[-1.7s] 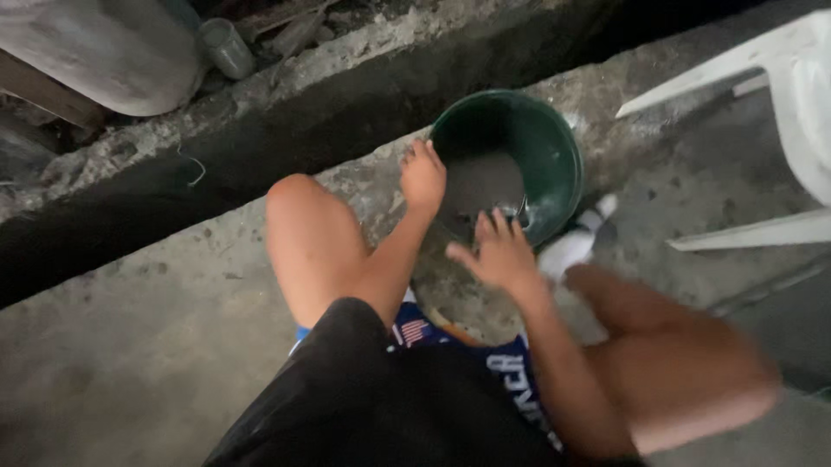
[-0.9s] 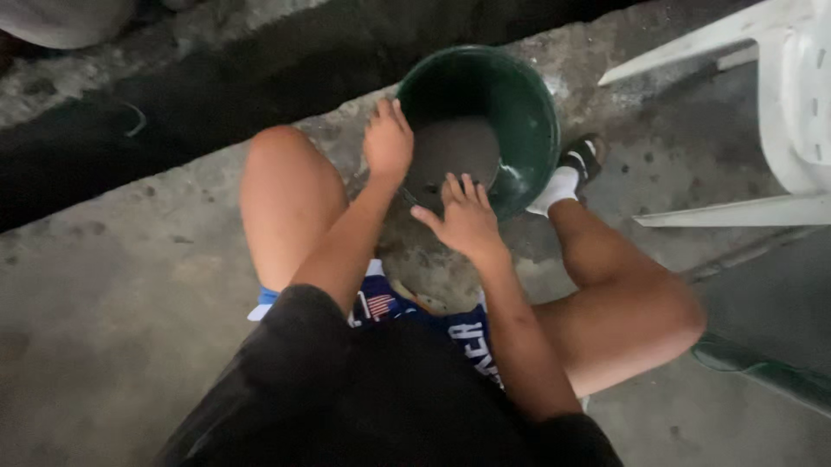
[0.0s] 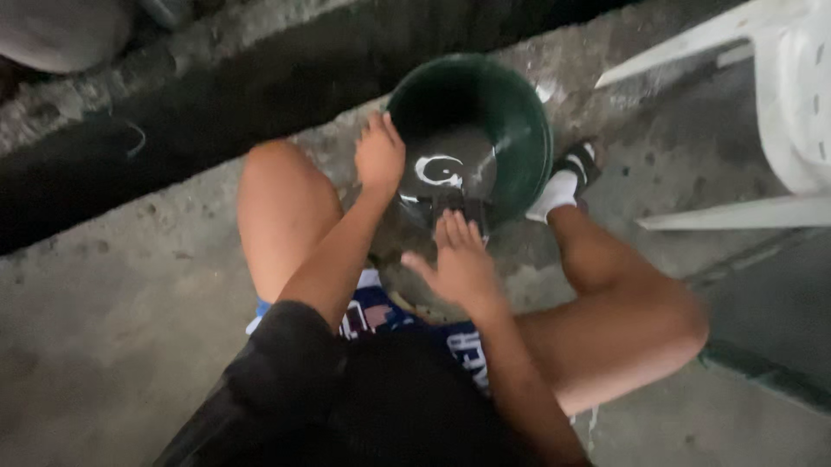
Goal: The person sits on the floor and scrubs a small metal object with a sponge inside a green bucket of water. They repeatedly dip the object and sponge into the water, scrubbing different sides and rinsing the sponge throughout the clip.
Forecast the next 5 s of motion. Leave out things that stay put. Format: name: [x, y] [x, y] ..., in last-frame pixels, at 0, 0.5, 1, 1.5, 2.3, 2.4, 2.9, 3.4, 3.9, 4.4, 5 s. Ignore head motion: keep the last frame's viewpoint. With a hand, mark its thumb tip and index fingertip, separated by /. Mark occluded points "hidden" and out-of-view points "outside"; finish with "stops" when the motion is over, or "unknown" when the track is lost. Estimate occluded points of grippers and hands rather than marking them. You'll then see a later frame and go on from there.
small metal bracket: [460, 215] [458, 206] [445, 187] [460, 200] [448, 192] [450, 195] [455, 199] [448, 194] [454, 208] [451, 202] [457, 212]
left hand: [390, 113]/[380, 116] [393, 105]/[379, 91] [447, 162]/[428, 179] [445, 169]/[415, 187] [426, 174]/[440, 148] [433, 170]/[420, 168] [440, 161]/[417, 182] [440, 162]/[415, 188] [436, 163]/[414, 189] [433, 165]/[413, 188] [434, 173]/[411, 193]
right hand: [409, 250]/[445, 210] [402, 223]/[441, 191] [413, 216]/[450, 173] [415, 224]/[454, 184] [411, 220]/[447, 180] [411, 220]/[446, 181] [406, 227]/[438, 189] [401, 233]/[430, 192] [399, 254]/[435, 207] [400, 236]/[429, 194] [413, 259]/[437, 216]

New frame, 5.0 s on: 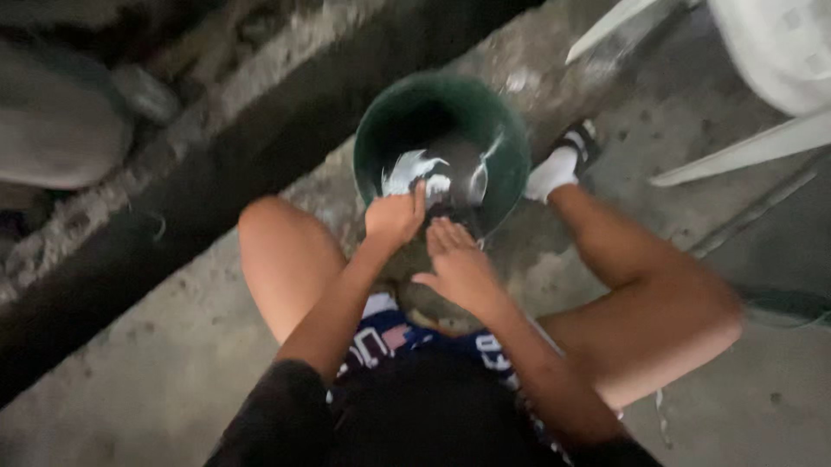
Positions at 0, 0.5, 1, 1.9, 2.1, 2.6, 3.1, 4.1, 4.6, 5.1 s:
yellow and black sponge: hidden hidden hidden hidden hidden hidden hidden hidden [478, 183] [495, 213]
white and orange perforated clog: hidden [440, 328] [440, 328] [440, 328] [440, 328] [452, 338] [463, 401] [452, 348] [440, 333] [440, 333]
left hand: [421, 189]/[407, 213] [442, 229]/[422, 217] [455, 287]/[439, 249] [410, 228]/[402, 229] [429, 279]/[414, 273] [441, 357]/[438, 347] [470, 401]/[464, 395] [437, 364]/[437, 348] [430, 313]/[438, 288] [449, 142]/[436, 121]
right hand: [417, 275]/[431, 229] [511, 239]/[504, 223] [512, 242]/[504, 225] [569, 226]/[555, 206] [581, 193]/[559, 171] [541, 175]/[527, 159] [531, 155]/[513, 138] [489, 153]/[473, 141] [490, 198]/[481, 180] [503, 201]/[506, 190]

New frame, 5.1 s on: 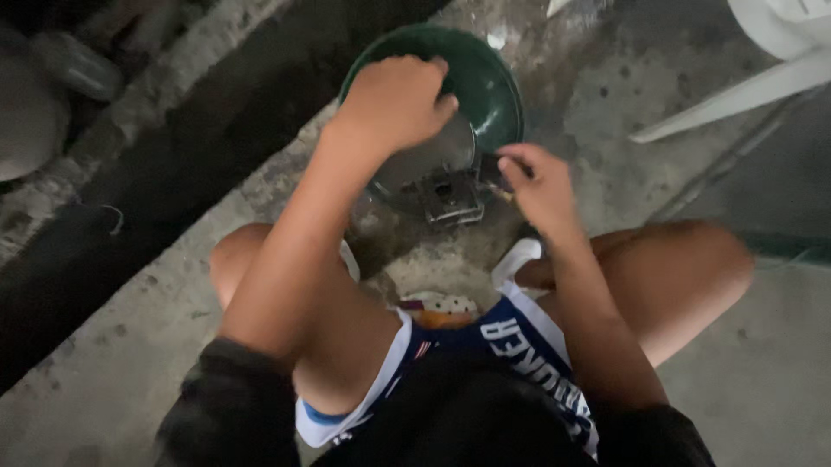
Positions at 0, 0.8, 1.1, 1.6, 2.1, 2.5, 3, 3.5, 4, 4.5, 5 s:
small metal bracket: [449, 196] [452, 207] [451, 209] [448, 200] [447, 197] [445, 203] [447, 196] [442, 195] [438, 183] stops
yellow and black sponge: [493, 176] [463, 206] [458, 209] [455, 196] [450, 196] [450, 207] [450, 194] [444, 191] [441, 178] [439, 183] [438, 175]
left hand: [447, 99]/[430, 76] [479, 115]/[460, 107] [482, 110]/[467, 96] [479, 112]/[464, 97] [472, 108]/[453, 94] [475, 113]/[455, 95] [470, 108]/[447, 93] [442, 81]/[420, 63] [423, 68]/[399, 44] [430, 67]/[404, 44] [425, 63]/[399, 52]
right hand: [502, 163]/[503, 151] [459, 233]/[479, 202] [456, 235]/[475, 201] [435, 224]/[478, 176] [437, 214]/[476, 176] [431, 224]/[479, 183] [436, 216]/[476, 186] [433, 209]/[461, 178] [434, 188]/[462, 168] stops

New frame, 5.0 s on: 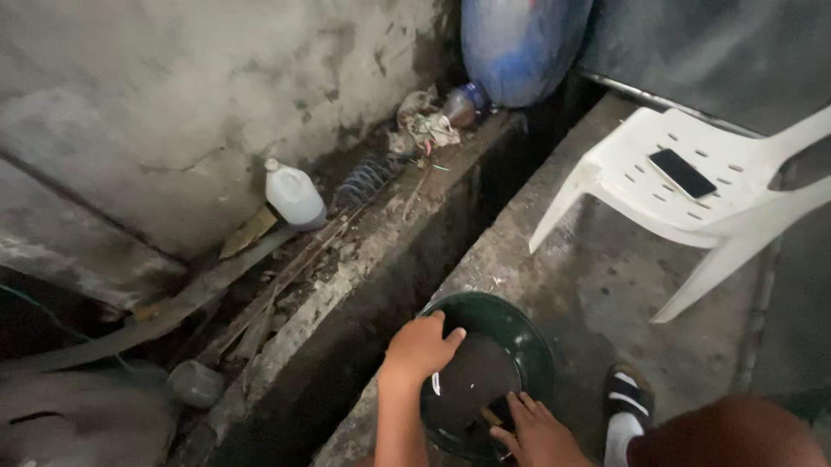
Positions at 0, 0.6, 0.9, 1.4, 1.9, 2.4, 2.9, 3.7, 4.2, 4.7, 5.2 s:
small metal bracket: [500, 419] [500, 424] [505, 438] [500, 431] [507, 443] [505, 436] stops
yellow and black sponge: [499, 414] [501, 421] [510, 438] [498, 418] [512, 446] [507, 430] [498, 417] [500, 418] [511, 437] [509, 431] [500, 420]
left hand: [462, 334]/[440, 329] [459, 338]/[435, 330] [454, 345]/[432, 331] [458, 341]/[437, 332] [460, 341]/[437, 332] [454, 335]/[432, 323] [444, 342]/[428, 330] [439, 340]/[418, 325] [447, 342]/[425, 330] [447, 342]/[426, 330] [436, 344]/[414, 328]
right hand: [499, 429]/[518, 400] [498, 443]/[518, 403] [500, 461]/[525, 413] [500, 449]/[521, 410] outside/[532, 423] [501, 455]/[529, 413] [498, 451]/[521, 410] [500, 444]/[520, 403] [503, 456]/[524, 412] [504, 454]/[524, 412] [503, 445]/[523, 410]

